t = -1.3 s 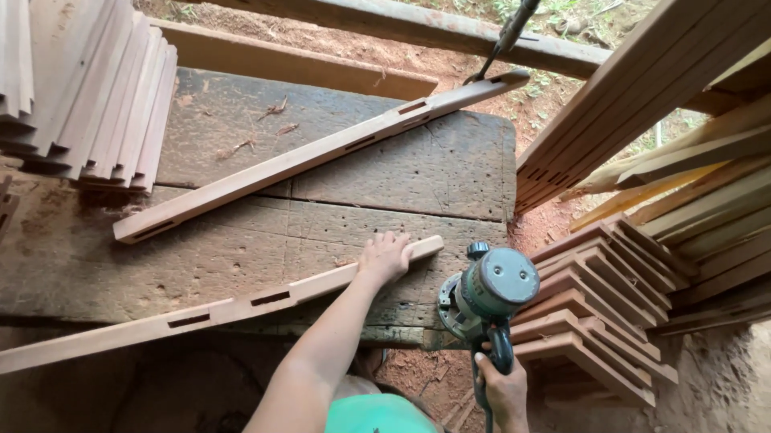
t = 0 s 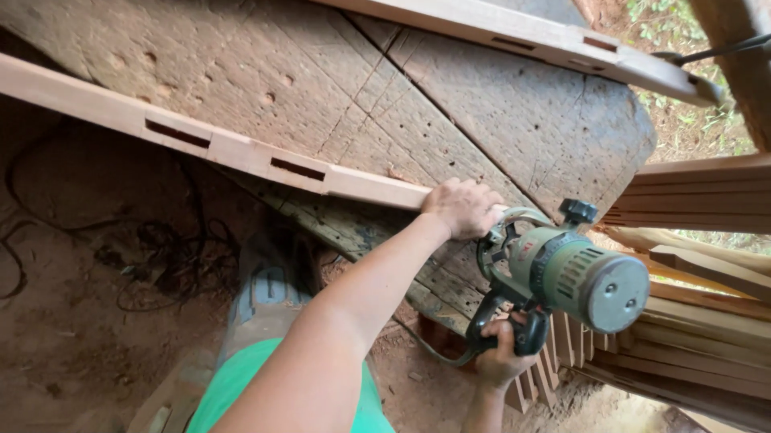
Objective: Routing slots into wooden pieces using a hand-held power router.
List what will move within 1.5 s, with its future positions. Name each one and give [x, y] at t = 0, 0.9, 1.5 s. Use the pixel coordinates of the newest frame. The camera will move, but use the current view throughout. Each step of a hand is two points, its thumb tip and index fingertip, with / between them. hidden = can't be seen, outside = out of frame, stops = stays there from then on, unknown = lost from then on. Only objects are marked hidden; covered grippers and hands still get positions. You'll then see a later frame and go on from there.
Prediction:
green hand-held power router: [554, 274] [562, 236] [568, 232]
long slotted wooden piece: [237, 153] [236, 161] [235, 169]
right hand: [507, 324]/[519, 314] [517, 292]/[529, 285] [517, 288]/[526, 283]

